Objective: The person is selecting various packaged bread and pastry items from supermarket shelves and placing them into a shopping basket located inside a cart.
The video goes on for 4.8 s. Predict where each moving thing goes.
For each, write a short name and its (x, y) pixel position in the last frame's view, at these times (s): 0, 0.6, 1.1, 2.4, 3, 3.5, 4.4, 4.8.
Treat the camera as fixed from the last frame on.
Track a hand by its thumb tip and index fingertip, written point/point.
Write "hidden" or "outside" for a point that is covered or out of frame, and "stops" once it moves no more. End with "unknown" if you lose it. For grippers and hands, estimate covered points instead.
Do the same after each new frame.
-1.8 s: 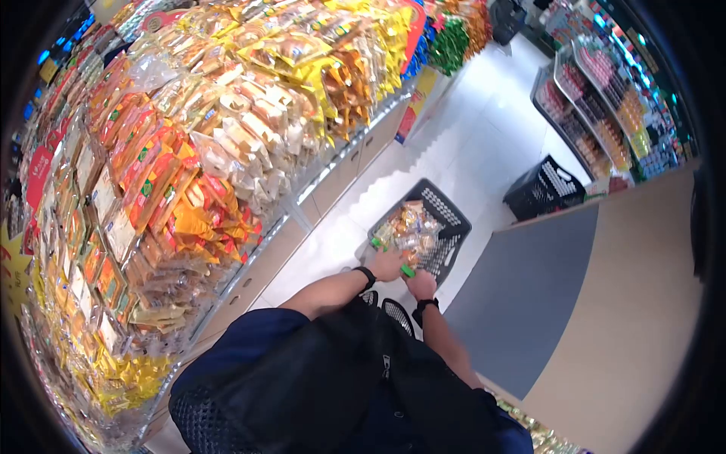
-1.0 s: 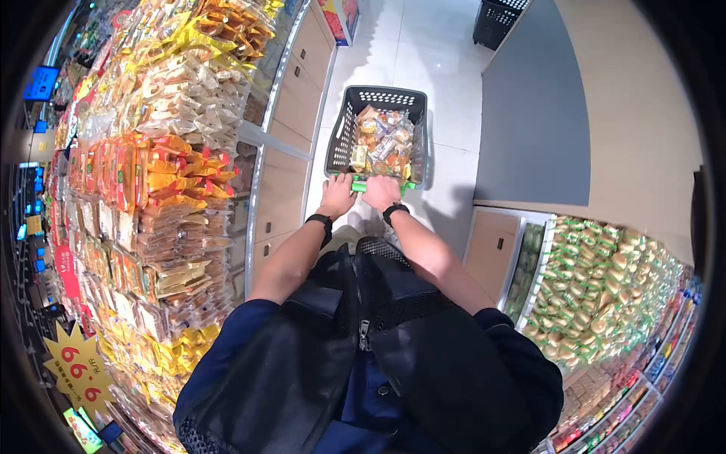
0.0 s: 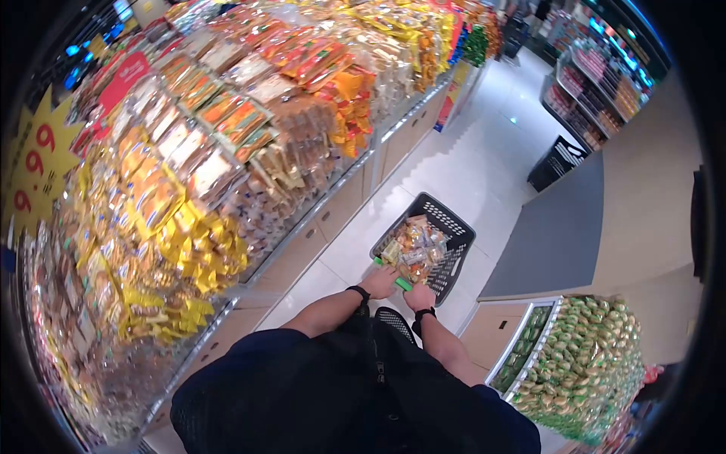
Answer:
black wheeled shopping basket with green handle: (424, 244) (416, 280) (383, 310) (329, 345) (368, 321) (385, 312) (366, 287) (356, 286)
left hand: (394, 289)/(397, 272) (388, 330)/(390, 309) (356, 367)/(359, 352) (298, 383)/(299, 379) (328, 363)/(329, 360) (334, 358)/(337, 355) (337, 355)/(327, 351) (319, 352)/(324, 346)
right hand: (407, 289)/(412, 289) (405, 325)/(409, 323) (369, 364)/(375, 359) (303, 391)/(314, 392) (335, 369)/(345, 370) (341, 365)/(349, 365) (358, 295)/(358, 299) (356, 282)/(354, 287)

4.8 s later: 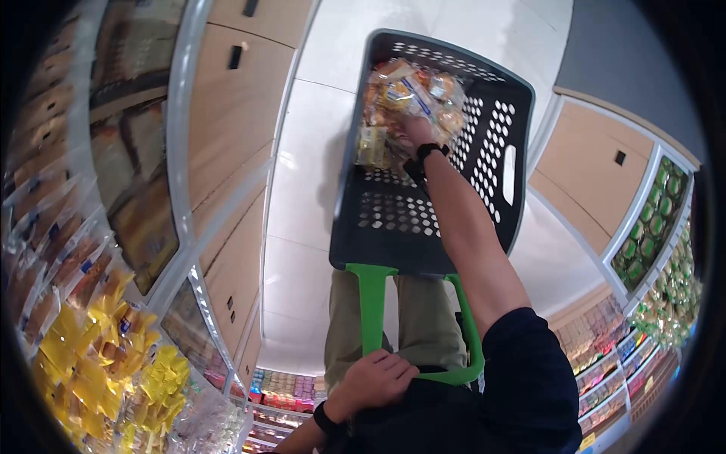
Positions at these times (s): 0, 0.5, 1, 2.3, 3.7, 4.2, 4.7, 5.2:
black wheeled shopping basket with green handle: (431, 159) (463, 248) (524, 448) (429, 419) (395, 379) (408, 381) (440, 375) (484, 378)
clear waffle packet with blue and white label: (398, 94) (411, 150) (407, 452) outside hidden hidden hidden hidden
left hand: (400, 376)/(407, 368) (426, 409)/(406, 407) outside outside unknown
right hand: (400, 111)/(397, 120) (430, 166)/(428, 177) outside (399, 423)/(419, 408) (397, 414)/(411, 400) (404, 412)/(417, 405) (411, 405)/(429, 395) (428, 407)/(442, 396)

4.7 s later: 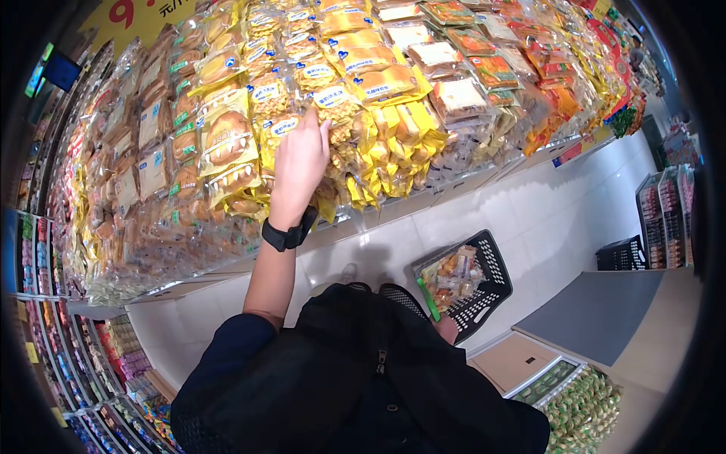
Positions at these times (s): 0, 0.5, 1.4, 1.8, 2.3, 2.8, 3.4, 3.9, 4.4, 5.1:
black wheeled shopping basket with green handle: (463, 284) (475, 290) (468, 300) (444, 306) (421, 318) (434, 318) (457, 319) (430, 318) (387, 323) (341, 360)
left hand: (327, 120)/(313, 115) (352, 132)/(343, 110) (400, 327)/(408, 316) (328, 325)/(333, 314) (343, 343)/(352, 331) (379, 333)/(397, 322) (403, 325)/(408, 324) (382, 323)/(387, 323) (345, 325)/(350, 323) (297, 350)/(302, 349)
right hand: (431, 313)/(437, 317) (438, 318)/(443, 319) (434, 322)/(443, 322) (424, 326)/(434, 330) (388, 337)/(397, 337) (394, 340)/(396, 339) (407, 346)/(408, 346) (386, 343)/(391, 341) (349, 351)/(354, 348) (305, 370)/(311, 370)

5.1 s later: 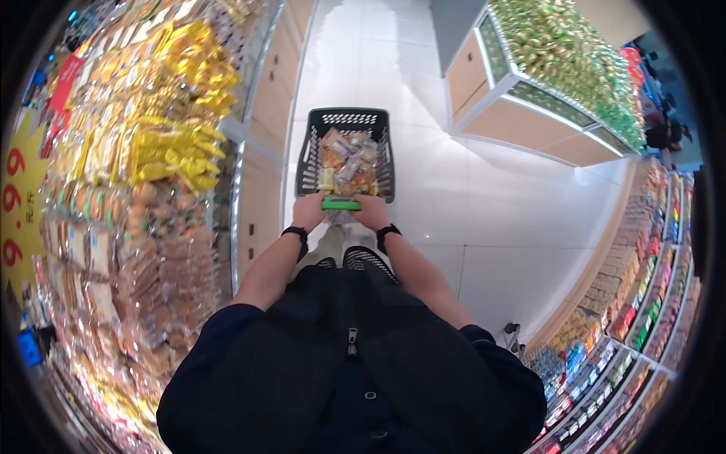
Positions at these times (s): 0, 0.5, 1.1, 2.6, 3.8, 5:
black wheeled shopping basket with green handle: (346, 157) (341, 208) (322, 259) (323, 214) (344, 118) (328, 121)
left hand: (320, 203)/(323, 198) (330, 260)/(328, 253) (318, 308)/(316, 299) (325, 274)/(324, 271) (326, 173)/(329, 171) (321, 143)/(309, 142)
right hand: (349, 207)/(353, 201) (357, 255)/(359, 249) (339, 313)/(345, 305) (344, 277)/(347, 274) (345, 176)/(348, 171) (333, 150)/(343, 149)

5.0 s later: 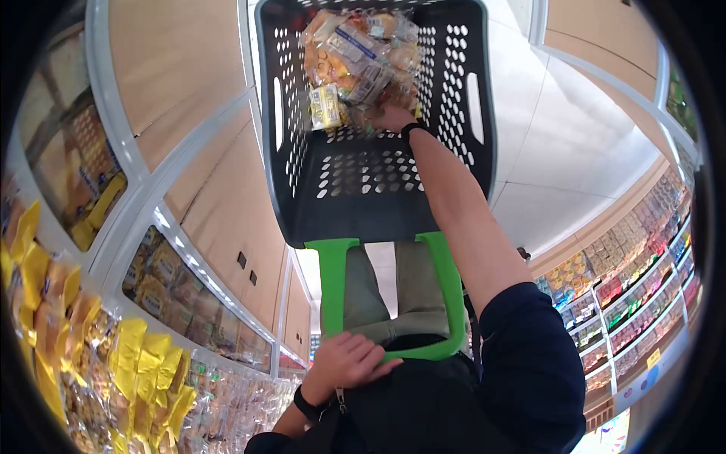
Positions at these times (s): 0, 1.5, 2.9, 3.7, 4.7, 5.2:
black wheeled shopping basket with green handle: (374, 125) hidden (377, 395) (427, 395) (417, 398) (404, 388)
clear bun packet with green label: (380, 106) hidden outside outside outside hidden

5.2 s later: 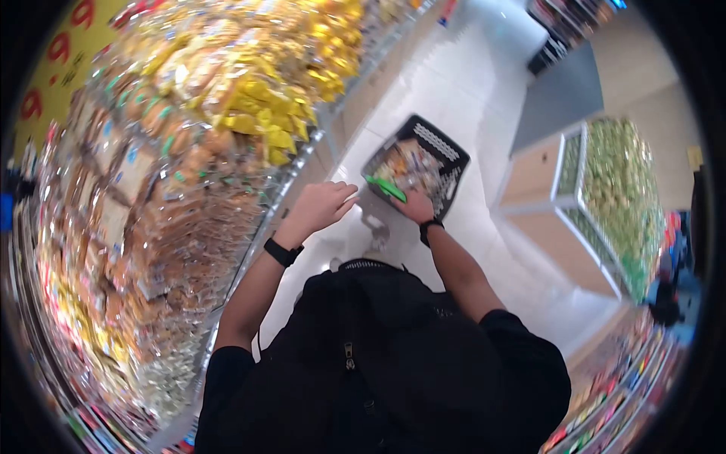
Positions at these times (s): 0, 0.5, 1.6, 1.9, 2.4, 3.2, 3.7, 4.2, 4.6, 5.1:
black wheeled shopping basket with green handle: (416, 168) (437, 158) (444, 97) (455, 85) (480, 70) (487, 52) (484, 42) (492, 39) (499, 35) (497, 23)
left hand: (356, 198)/(354, 188) (398, 198)/(410, 177) (431, 125)/(430, 127) (445, 109)/(442, 109) (468, 87)/(466, 90) (479, 65)/(477, 68) (480, 54)/(478, 58) (495, 53)/(488, 53) (496, 51)/(492, 53) (496, 36)/(492, 37)
right hand: (392, 197)/(403, 195) (412, 196)/(417, 196) (443, 134)/(447, 138) (457, 117)/(461, 122) (479, 93)/(478, 97) (487, 70)/(488, 74) (487, 61)/(487, 66) (497, 59)/(497, 63) (505, 53)/(504, 57) (504, 38)/(504, 41)

